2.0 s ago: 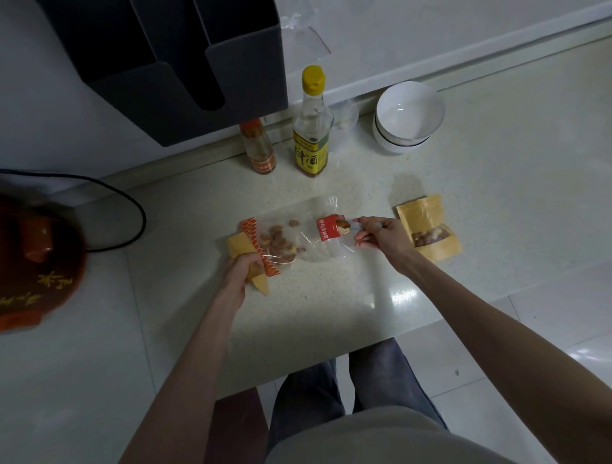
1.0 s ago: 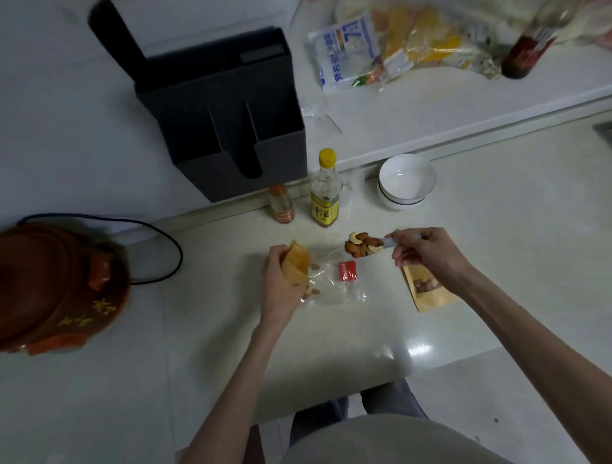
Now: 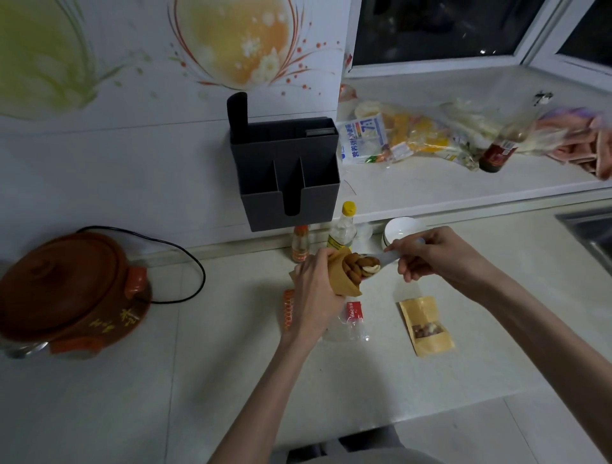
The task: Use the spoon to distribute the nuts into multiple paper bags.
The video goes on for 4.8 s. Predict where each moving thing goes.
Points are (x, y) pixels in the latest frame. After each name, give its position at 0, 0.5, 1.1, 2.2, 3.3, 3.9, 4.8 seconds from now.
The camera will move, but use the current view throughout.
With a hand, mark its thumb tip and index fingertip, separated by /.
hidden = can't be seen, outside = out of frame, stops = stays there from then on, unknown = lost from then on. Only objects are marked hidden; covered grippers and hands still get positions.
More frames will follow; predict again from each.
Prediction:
ceramic soup spoon: (382, 259) (367, 248) (387, 255) (373, 298) (333, 316) (317, 330) (377, 315)
clear plastic nut bag with red label: (340, 320) (340, 320) (340, 320) (324, 313) (318, 323) (307, 334) (309, 334)
brown paper pouch with window: (341, 274) (338, 269) (314, 295) (294, 311) (290, 328) (276, 338) (256, 321)
left hand: (355, 293)/(335, 252) (356, 286)/(329, 244) (344, 308)/(308, 268) (311, 316)/(306, 303) (302, 339)/(301, 323) (289, 352)/(286, 341) (276, 325)/(264, 317)
right hand: (396, 243)/(387, 256) (374, 225)/(380, 252) (405, 242)/(401, 261) (381, 290)/(379, 302) (348, 311)/(346, 323) (333, 330)/(322, 330) (391, 312)/(389, 318)

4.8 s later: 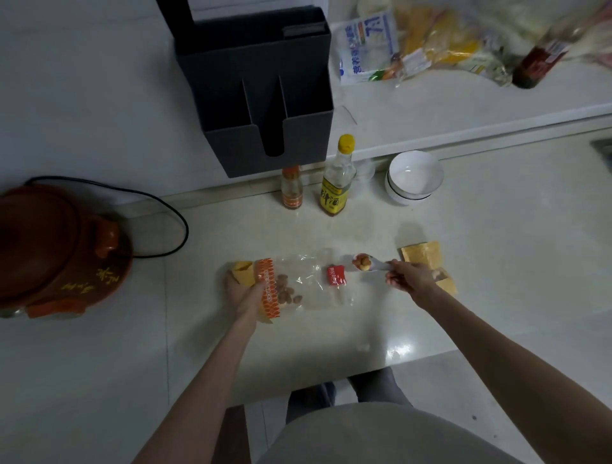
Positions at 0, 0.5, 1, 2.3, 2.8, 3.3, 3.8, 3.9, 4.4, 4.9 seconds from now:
ceramic soup spoon: (377, 265) (399, 190) (430, 127) (450, 237) (431, 276) (497, 240) (530, 219) (536, 216) (540, 215) (538, 231)
brown paper pouch with window: (245, 276) (333, 227) (368, 163) (347, 232) (376, 241) (463, 181) (507, 161) (502, 158) (512, 153) (482, 146)
left hand: (267, 278)/(253, 272) (345, 237)/(332, 208) (387, 181)/(365, 135) (354, 196)/(356, 208) (375, 200)/(372, 207) (408, 177)/(420, 168) (444, 162)/(463, 153) (438, 160)/(455, 153) (446, 155)/(457, 148) (428, 168)/(430, 164)
right hand: (391, 262)/(389, 269) (421, 176)/(414, 192) (450, 96)/(445, 131) (471, 175)/(455, 210) (397, 227)/(408, 245) (472, 174)/(475, 185) (515, 150)/(515, 158) (515, 148)/(516, 152) (527, 140)/(533, 145) (494, 167)/(500, 175)

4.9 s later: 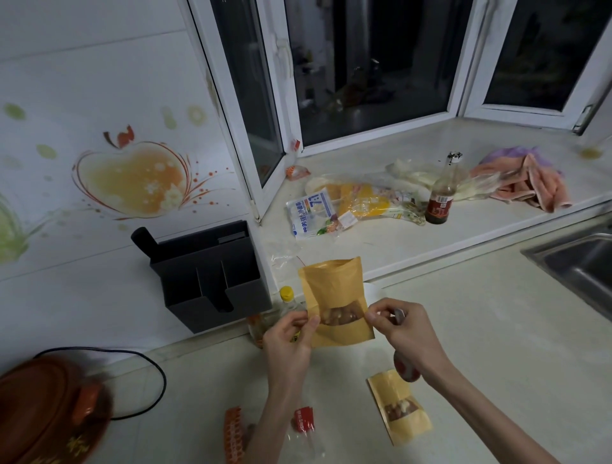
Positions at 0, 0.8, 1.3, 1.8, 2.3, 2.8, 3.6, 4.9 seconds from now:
ceramic soup spoon: (405, 362) (438, 396) (476, 453) (488, 428) (420, 381) (361, 418) (312, 382) (301, 372)
brown paper pouch with window: (337, 303) (372, 351) (413, 401) (431, 388) (421, 387) stops
left hand: (317, 318)/(315, 316) (349, 366)/(345, 360) (384, 421)/(386, 424) (406, 408)/(408, 408) (329, 441)/(332, 435) outside (219, 260)/(212, 234) (200, 251)/(187, 233)
right hand: (365, 311)/(364, 319) (389, 344)/(392, 351) (426, 399)/(424, 403) (448, 391)/(452, 400) (407, 361)/(412, 377) (355, 397)/(364, 411) (314, 362)/(308, 380) (304, 337)/(298, 364)

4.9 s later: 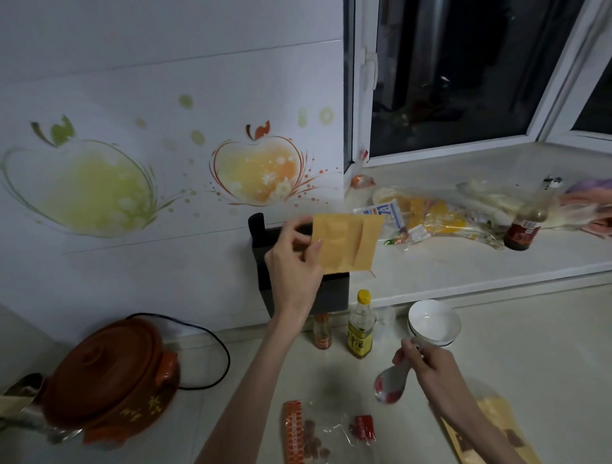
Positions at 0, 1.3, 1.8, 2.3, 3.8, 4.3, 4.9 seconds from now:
ceramic soup spoon: (399, 374) hidden (480, 343) (479, 338) (443, 302) (485, 357) (420, 386)
brown paper pouch with window: (344, 243) (459, 274) (445, 324) (445, 329) (431, 315) (433, 325) (372, 351)
left hand: (319, 240)/(312, 222) (448, 285)/(461, 267) (442, 311)/(457, 325) (445, 299)/(444, 325) (435, 316)/(435, 278) (437, 332)/(440, 302) (383, 360)/(378, 335)
right hand: (403, 340)/(397, 366) (442, 278)/(452, 300) (432, 302)/(454, 317) (437, 295)/(462, 310) (440, 306)/(460, 317) (441, 315)/(461, 328) (390, 336)/(396, 355)

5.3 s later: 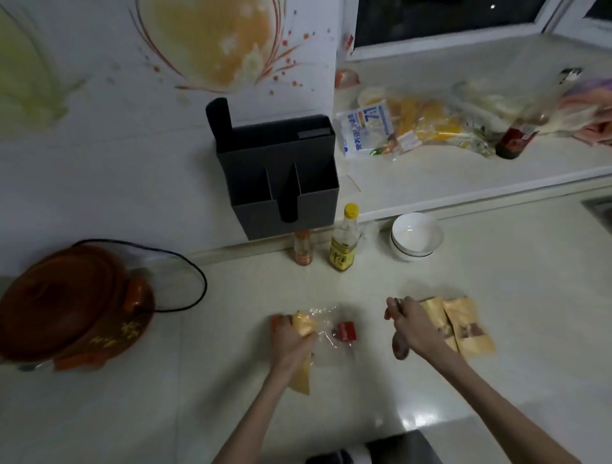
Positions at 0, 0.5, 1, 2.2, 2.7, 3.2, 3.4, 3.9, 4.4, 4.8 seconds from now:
ceramic soup spoon: (400, 337) (381, 324) (371, 315) (345, 329) (333, 330) (321, 331) (321, 334) (321, 340) (320, 334) (326, 332)
brown paper pouch with window: (303, 349) (283, 349) (279, 353) (281, 347) (285, 349) (283, 349) stops
left hand: (319, 335)/(307, 322) (293, 332)/(281, 331) (288, 332)/(287, 335) (289, 344)/(288, 320) (291, 349)/(295, 341) (286, 346)/(289, 338) (286, 346)/(291, 338) (285, 346)/(285, 342) (283, 345)/(285, 341) (281, 344)/(287, 335)
right hand: (390, 301)/(388, 321) (387, 313)/(387, 324) (378, 307)/(375, 317) (358, 326)/(349, 322) (348, 326)/(340, 337) (337, 326)/(332, 335) (338, 333)/(330, 342) (327, 328)/(323, 335) (326, 329)/(319, 331) (334, 325)/(328, 326)

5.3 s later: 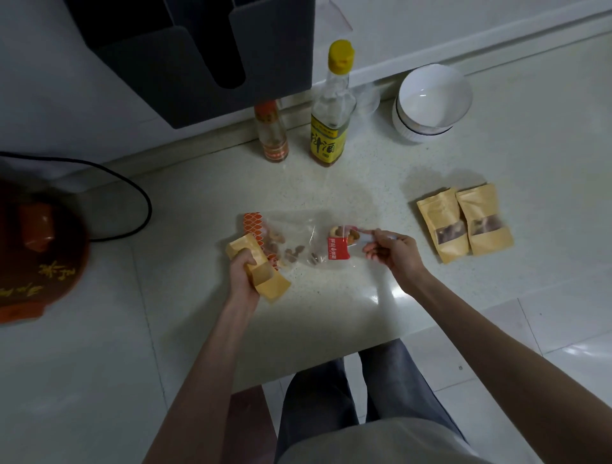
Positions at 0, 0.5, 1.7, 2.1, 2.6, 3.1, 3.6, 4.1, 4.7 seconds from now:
ceramic soup spoon: (361, 233) (400, 220) (414, 122) (386, 117) (411, 251) (378, 237) (346, 245) (331, 242) (308, 236)
clear plastic nut bag with red label: (297, 241) (307, 234) (312, 260) (312, 260) (312, 260) (312, 260) (317, 246) (309, 244) (281, 234)
brown paper pouch with window: (258, 268) (257, 263) (322, 177) (300, 197) (261, 294) (255, 275) (265, 265) (268, 270) (263, 268)
left hand: (260, 262)/(263, 250) (269, 252)/(261, 238) (359, 201)/(314, 130) (345, 222)/(283, 149) (279, 283)/(260, 259) (275, 262)/(258, 245) (279, 260)/(277, 252) (279, 269)/(278, 263) (271, 262)/(272, 261)
right hand: (376, 234)/(362, 235) (419, 220)/(406, 223) (441, 48)/(437, 127) (442, 23)/(402, 92) (424, 237)/(418, 254) (392, 229)/(384, 240) (377, 232)/(363, 235) (357, 231)/(357, 246) (325, 225)/(326, 240)

